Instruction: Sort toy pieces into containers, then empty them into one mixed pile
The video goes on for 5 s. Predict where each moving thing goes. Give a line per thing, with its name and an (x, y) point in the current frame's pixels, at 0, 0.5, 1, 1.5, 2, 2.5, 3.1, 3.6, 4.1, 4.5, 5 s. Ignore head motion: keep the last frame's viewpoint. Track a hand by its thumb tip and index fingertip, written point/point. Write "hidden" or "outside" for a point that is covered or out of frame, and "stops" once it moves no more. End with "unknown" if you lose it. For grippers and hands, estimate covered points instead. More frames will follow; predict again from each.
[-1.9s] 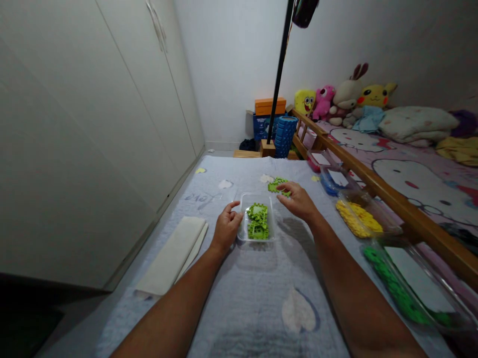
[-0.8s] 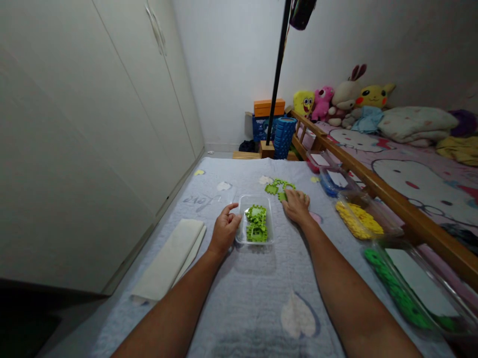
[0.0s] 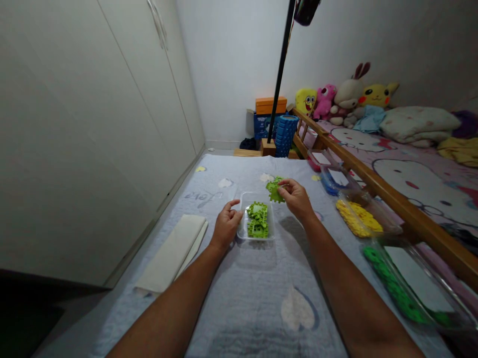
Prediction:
lime green toy piece: (276, 194) (254, 209) hidden hidden hidden hidden hidden hidden hidden hidden hidden
lime green lattice toy piece: (303, 194) (303, 194) (296, 190) (297, 197) (267, 204) (253, 222) (252, 226) stops
lime green solid toy piece: (271, 185) (271, 185) (271, 185) (271, 185) (271, 185) (271, 185) (272, 186) (274, 189) (254, 201) (252, 211) hidden
right hand: (277, 189)/(278, 187) (254, 204)/(254, 201) (293, 188)/(289, 185) (295, 200)/(299, 194) (269, 212)/(263, 203) (260, 215)/(250, 208) (277, 197)/(273, 189) (276, 194)/(274, 194) (260, 204)/(258, 206) (261, 193)/(260, 193) (284, 191)/(288, 182)

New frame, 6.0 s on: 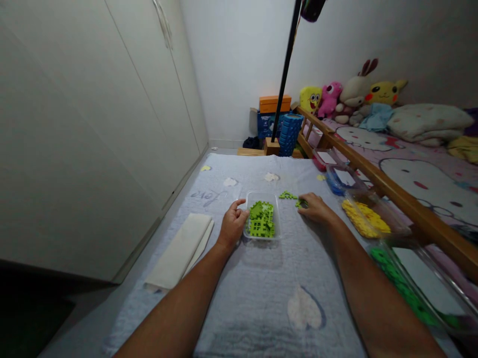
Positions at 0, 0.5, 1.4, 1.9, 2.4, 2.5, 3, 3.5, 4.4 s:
lime green frame toy piece: (300, 203) (278, 206) hidden hidden hidden hidden hidden hidden hidden
small lime green toy piece: (288, 196) (286, 196) (284, 196) (290, 195) (266, 198) (266, 204) hidden hidden hidden
left hand: (248, 211)/(246, 203) (249, 211)/(247, 202) (249, 210)/(247, 203) (249, 210)/(247, 202) (249, 210)/(247, 202) (249, 210)/(247, 202) (249, 210)/(247, 203) (249, 210)/(247, 202) (236, 212)/(238, 202)
right hand: (300, 211)/(298, 199) (276, 213)/(269, 205) (288, 203)/(285, 194) (290, 199)/(290, 193) (266, 204)/(268, 201) (265, 203)/(268, 202) (275, 210)/(272, 207) (267, 206)/(261, 205) (294, 212)/(290, 211)

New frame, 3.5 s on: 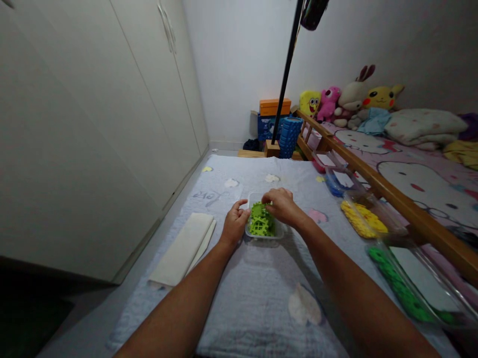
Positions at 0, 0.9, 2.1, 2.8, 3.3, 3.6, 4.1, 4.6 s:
plain clear plastic lid: hidden (229, 199) (228, 198) (249, 186) (265, 212) stops
left hand: (251, 210)/(248, 203) (238, 211)/(240, 202) (235, 208)/(230, 207) (232, 192)/(231, 196) (249, 217)/(247, 216) (246, 222)/(247, 218) (248, 223)/(246, 217) (249, 226)/(246, 216)
right hand: (268, 206)/(262, 205) (294, 212)/(290, 211) (294, 215)/(289, 215) (294, 208)/(293, 200) (282, 213)/(280, 204) (280, 213)/(279, 205) (276, 218)/(275, 206) (275, 221)/(274, 205)

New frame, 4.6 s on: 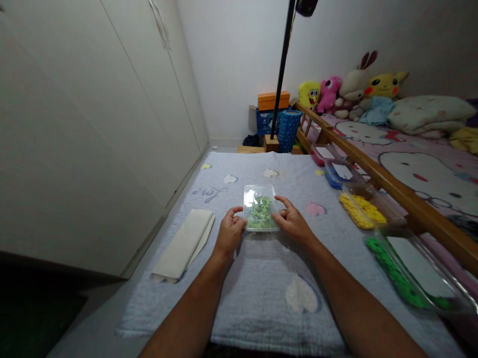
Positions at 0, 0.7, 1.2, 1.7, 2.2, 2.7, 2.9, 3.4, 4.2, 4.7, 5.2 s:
clear container of lime green pieces: (260, 214) (260, 213) (261, 213) (266, 207) (293, 192) (297, 188) (297, 188) (302, 180) (306, 161) (303, 155) (304, 154)
plain clear plastic lid: (260, 207) (260, 207) (261, 208) (266, 201) (293, 187) (298, 184) (299, 183) (303, 176) (306, 156) (304, 150) (305, 150)
left hand: (247, 220)/(244, 211) (246, 222)/(244, 210) (247, 221)/(244, 207) (256, 215)/(250, 206) (259, 219)/(254, 209) (261, 230)/(263, 220) (266, 238)/(268, 226) (265, 211)/(261, 205) (259, 205)/(256, 197) stops
right hand: (272, 215)/(272, 199) (271, 215)/(274, 198) (272, 213)/(274, 198) (285, 208)/(282, 199) (309, 196)/(312, 191) (303, 202)/(299, 195) (302, 200)/(298, 198) (304, 190)/(301, 188) (305, 173)/(305, 165) (298, 171)/(301, 159) (297, 171)/(298, 159)

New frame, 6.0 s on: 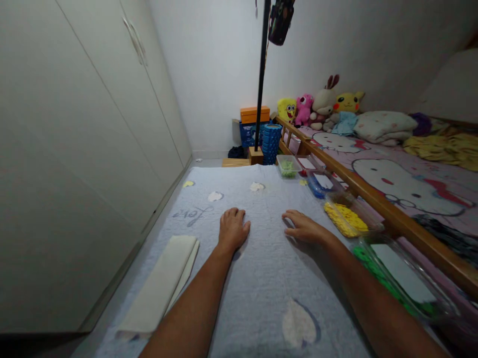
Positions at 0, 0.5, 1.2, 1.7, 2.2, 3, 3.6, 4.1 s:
clear container for dark green pieces: (397, 280) (397, 280) (412, 286) (302, 264) (281, 237) (253, 232) (252, 232) (256, 239)
clear lid with white label: (402, 271) (402, 271) (418, 277) (312, 252) (283, 227) (257, 225) (255, 224) (255, 229)
bunch of dark green toy pieces: (382, 279) (382, 279) (376, 280) (295, 264) (277, 240) (250, 232) (250, 234) (254, 243)
left hand: (247, 222)/(245, 214) (244, 221)/(244, 216) (242, 220)/(244, 216) (242, 221)/(245, 216) (246, 221)/(248, 218) (248, 233)/(244, 236) (246, 233)/(244, 238) (242, 235)/(237, 235)
right hand: (287, 230)/(281, 217) (332, 234)/(329, 222) (359, 248)/(355, 242) (280, 229)/(274, 221) (281, 231)/(285, 217) (255, 246)/(256, 226) (253, 245)/(256, 251) (279, 220)/(277, 220)

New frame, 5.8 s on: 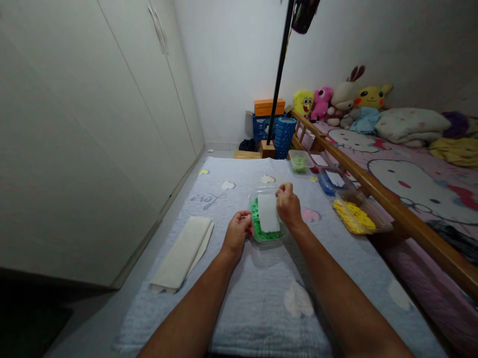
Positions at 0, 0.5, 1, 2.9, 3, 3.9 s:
clear container for dark green pieces: (267, 223) (262, 222) (259, 219) (269, 226) (274, 230) (265, 224)
clear lid with white label: (268, 212) (269, 213) (297, 215) (286, 223) (284, 223) (265, 218)
left hand: (253, 215)/(250, 216) (249, 213)/(246, 219) (251, 218)/(244, 217) (260, 220)/(255, 216) (264, 221)/(259, 218) (254, 215)/(246, 213)
right hand: (281, 191)/(278, 189) (285, 193)/(285, 191) (312, 203)/(317, 202) (297, 205)/(295, 204) (295, 205)/(293, 204) (279, 216)/(282, 214)

